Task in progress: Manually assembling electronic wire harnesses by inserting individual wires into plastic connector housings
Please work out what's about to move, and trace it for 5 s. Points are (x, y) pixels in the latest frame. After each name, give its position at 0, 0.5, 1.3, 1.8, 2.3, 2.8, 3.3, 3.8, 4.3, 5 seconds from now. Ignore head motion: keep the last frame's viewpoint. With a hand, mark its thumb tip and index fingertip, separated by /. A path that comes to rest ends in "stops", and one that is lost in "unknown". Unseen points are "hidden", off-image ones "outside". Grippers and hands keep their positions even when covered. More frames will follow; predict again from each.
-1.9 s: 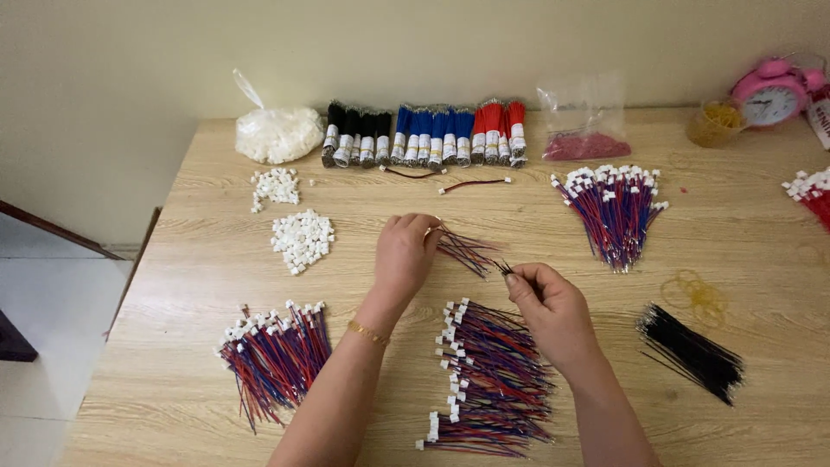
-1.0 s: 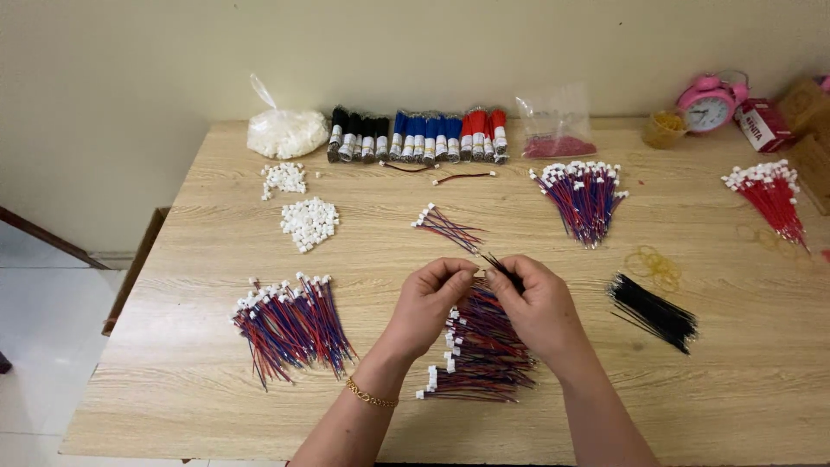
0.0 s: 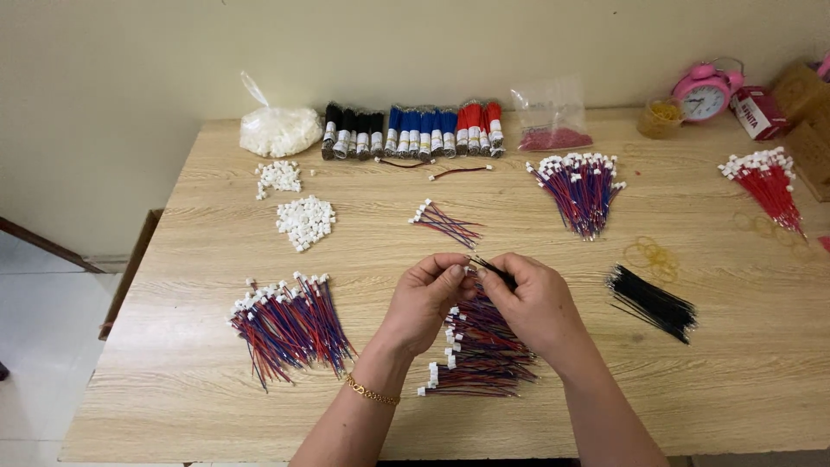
small bunch of black wires: (497, 270) (493, 270) (490, 263) (495, 266) (513, 233) (497, 233) (498, 247) (505, 262) (505, 268) (499, 262)
red and blue wire pair with white connector: hidden hidden hidden hidden hidden (443, 218) (467, 235) (477, 263) stops
left hand: (459, 268)/(466, 262) (461, 270)/(468, 264) (474, 275)/(479, 269) (477, 272)/(482, 265) (428, 218)/(431, 211) (430, 204)/(426, 199) (457, 236)/(457, 223) (468, 258)/(470, 252) stops
right hand: (483, 274)/(481, 278) (483, 274)/(487, 275) (483, 265)/(485, 271) (488, 273)/(490, 276) (508, 238)/(510, 266) (498, 240)/(494, 238) (487, 245)/(484, 241) (486, 264)/(487, 261) (481, 270)/(487, 268) (483, 262)/(489, 265)

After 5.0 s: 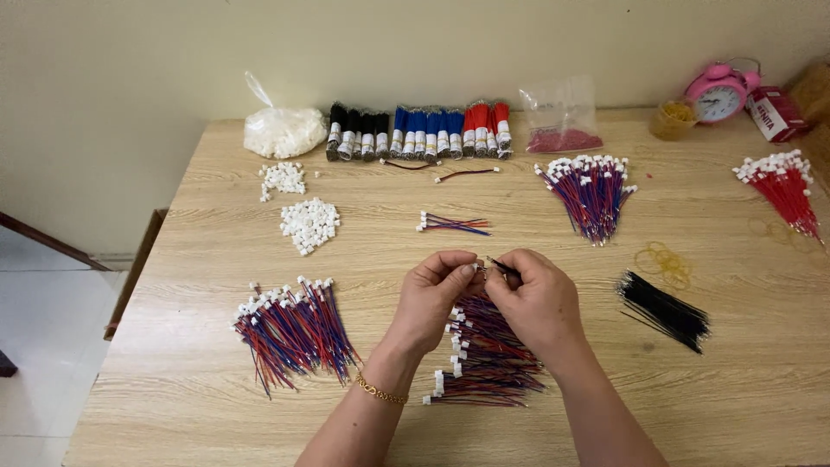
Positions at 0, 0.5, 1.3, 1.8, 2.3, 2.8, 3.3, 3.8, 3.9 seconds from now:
small bunch of black wires: (506, 270) (507, 270) (542, 240) (515, 241) (510, 248) (511, 264) (505, 279) stops
red and blue wire pair with white connector: hidden hidden hidden (450, 226) (454, 231) (460, 234) (478, 274) (484, 278) (484, 279)
left hand: (469, 269)/(471, 259) (469, 268)/(473, 259) (468, 269)/(471, 257) (425, 215)/(426, 212) (429, 218)/(431, 215) (441, 244)/(450, 240) (463, 263)/(477, 265) (470, 268)/(481, 269) (470, 268)/(482, 270)
right hand: (489, 270)/(495, 273) (485, 271)/(490, 273) (531, 237)/(521, 245) (512, 249)/(510, 251) (502, 249)/(497, 252) (496, 265)/(499, 264) (494, 275)/(494, 277) (494, 283)/(495, 286) (495, 281)/(498, 284)

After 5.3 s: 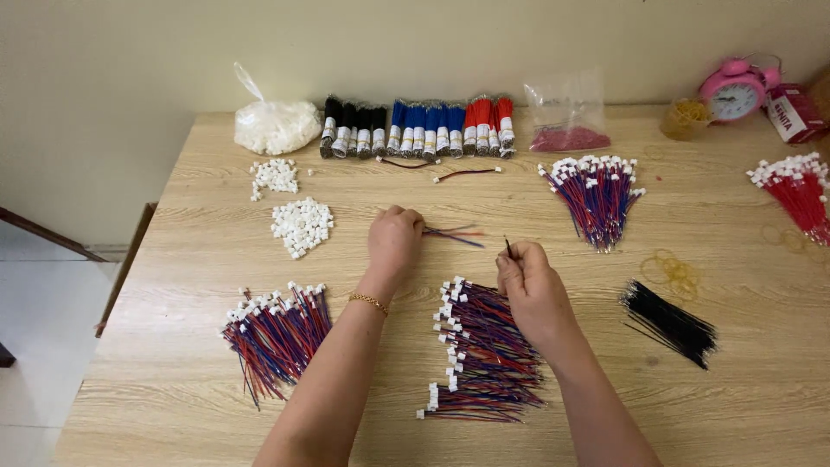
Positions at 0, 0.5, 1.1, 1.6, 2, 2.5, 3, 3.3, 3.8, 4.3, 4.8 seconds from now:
small bunch of black wires: (510, 252) (498, 273) (506, 283) (511, 291) (504, 294) (506, 294) (505, 289) (494, 284) (503, 259) (496, 278) (498, 280)
red and blue wire pair with white connector: (447, 235) (469, 261) (484, 287) (480, 291) (480, 291) (481, 290) (485, 287) hidden hidden hidden hidden
red and blue wire pair with white connector: hidden hidden hidden hidden hidden hidden hidden hidden (447, 239) (450, 236) (446, 217)
left hand: (421, 225)/(419, 224) (448, 249)/(452, 239) (475, 285)/(477, 278) (464, 285)/(469, 272) (465, 287)/(475, 277) (467, 284)/(475, 274) (478, 287)/(484, 278) (426, 247)/(427, 233) (423, 236)/(416, 231) (421, 238)/(417, 233) (423, 232)/(423, 222)
right hand: (505, 257)/(502, 263) (490, 275)/(491, 273) (489, 293)/(485, 290) (500, 300)/(499, 296) (491, 300)/(492, 300) (492, 299)/(497, 301) (490, 291)/(494, 292) (495, 294)/(494, 290) (504, 267)/(501, 261) (497, 285)/(493, 281) (497, 285)/(496, 281)

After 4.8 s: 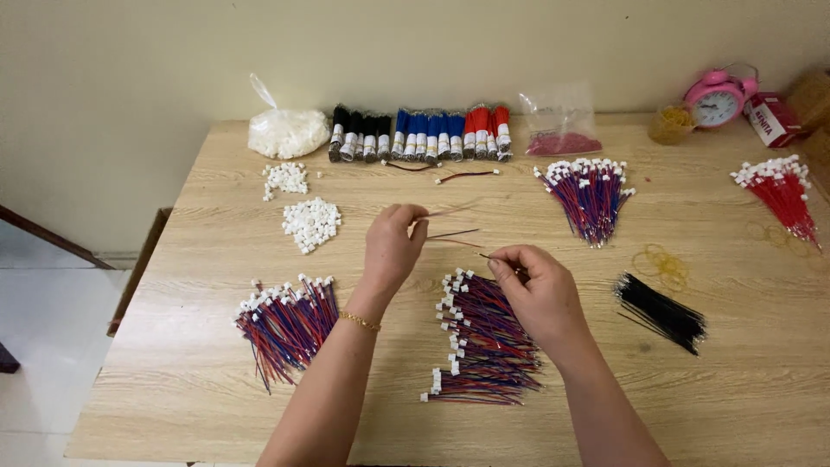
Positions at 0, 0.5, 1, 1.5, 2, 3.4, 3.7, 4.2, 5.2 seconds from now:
red and blue wire pair with white connector: (447, 210) (483, 261) (481, 263) (479, 269) (481, 269) (498, 280) hidden hidden hidden
red and blue wire pair with white connector: (450, 236) (450, 236) (450, 236) (450, 236) (450, 236) (450, 236) (450, 236) (445, 238) (495, 276)
left hand: (425, 224)/(425, 215) (470, 258)/(476, 249) (464, 260)/(471, 252) (465, 264)/(474, 256) (470, 265)/(478, 257) (481, 290)/(481, 272) (481, 311)/(482, 287) (422, 247)/(416, 225) (479, 278)/(478, 265)
right hand: (495, 265)/(493, 262) (500, 259)/(498, 264) (496, 264)/(500, 269) (491, 270)/(496, 276) (490, 270)/(494, 280) (580, 304)/(580, 289) (649, 303)/(663, 291) (655, 289)/(660, 291) (510, 275)/(506, 275)

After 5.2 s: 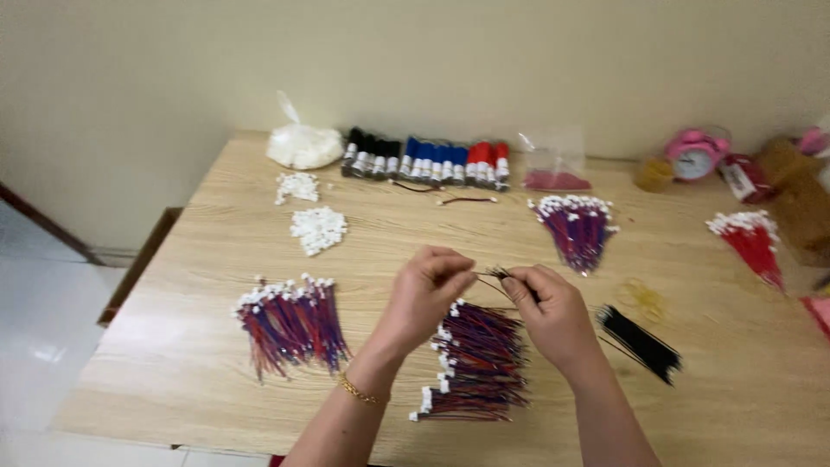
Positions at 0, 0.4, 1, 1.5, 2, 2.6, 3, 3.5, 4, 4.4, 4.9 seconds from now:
pile of red, blue and black wire harnesses: (480, 362) (480, 362) (480, 362) (480, 362) (480, 362) (480, 362) (480, 362) (480, 362) (479, 343) (476, 324) (469, 310)
small bunch of black wires: (515, 282) (493, 276) (492, 284) (493, 284) (487, 286) (494, 290) (496, 289) hidden hidden hidden hidden
red and blue wire pair with white connector: (490, 279) (470, 274) (466, 283) (467, 285) (465, 286) (471, 288) (475, 287) (484, 299) hidden hidden hidden
left hand: (476, 279)/(476, 268) (458, 273)/(459, 267) (452, 282)/(459, 272) (457, 289)/(461, 274) (459, 289)/(463, 276) (467, 292)/(472, 279) (466, 290)/(470, 279) (447, 290)/(454, 286) (362, 319)/(363, 300) (388, 335)/(390, 312) (294, 318)/(315, 298)
right hand: (504, 278)/(500, 279) (477, 275)/(475, 274) (481, 283)/(485, 282) (476, 285)/(482, 286) (472, 286)/(478, 292) (478, 289)/(482, 289) (481, 281)/(480, 284) (528, 352)/(507, 328) (464, 398)/(498, 317) (461, 367)/(489, 308) (468, 345)/(485, 304)

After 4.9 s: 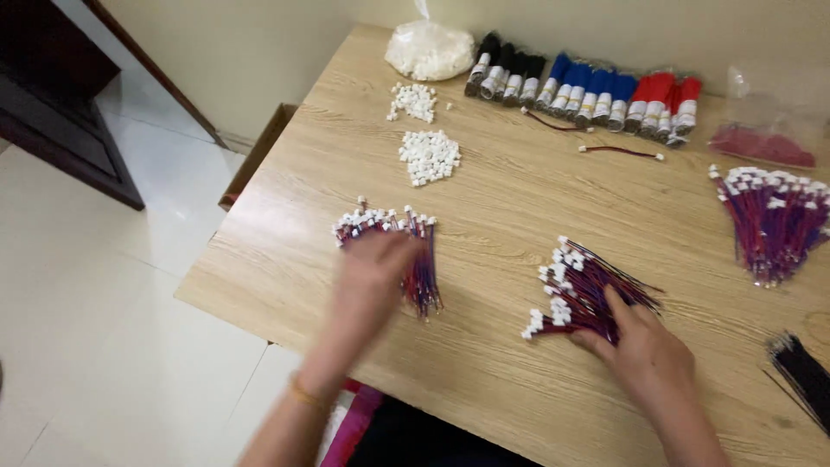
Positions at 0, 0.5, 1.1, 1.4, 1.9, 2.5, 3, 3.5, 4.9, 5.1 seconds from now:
pile of red, blue and black wire harnesses: (586, 293) (568, 218) (573, 194) stops
pile of red and blue wires with white connectors: (396, 256) (393, 254) (495, 306) (583, 314) (617, 344) stops
small bunch of black wires: hidden hidden (620, 214) (654, 296) (643, 307) (642, 309) (632, 302) (612, 290) stops
left hand: (393, 260)/(419, 244) (370, 267)/(438, 257) (518, 321)/(540, 300) (589, 332)/(609, 304) (537, 274)/(537, 258) (567, 281)/(557, 271) (564, 299)/(573, 285) (585, 305)/(584, 280) (562, 277)/(572, 276) (563, 279)/(573, 278)
right hand: (575, 333)/(607, 290) (552, 250)/(578, 214) (606, 228)/(613, 216) (651, 301)/(640, 298) (619, 306)/(617, 300) (625, 308)/(619, 304) (608, 297)/(610, 292) (602, 291)/(605, 284) (598, 294)/(606, 294) (597, 294)/(605, 295)

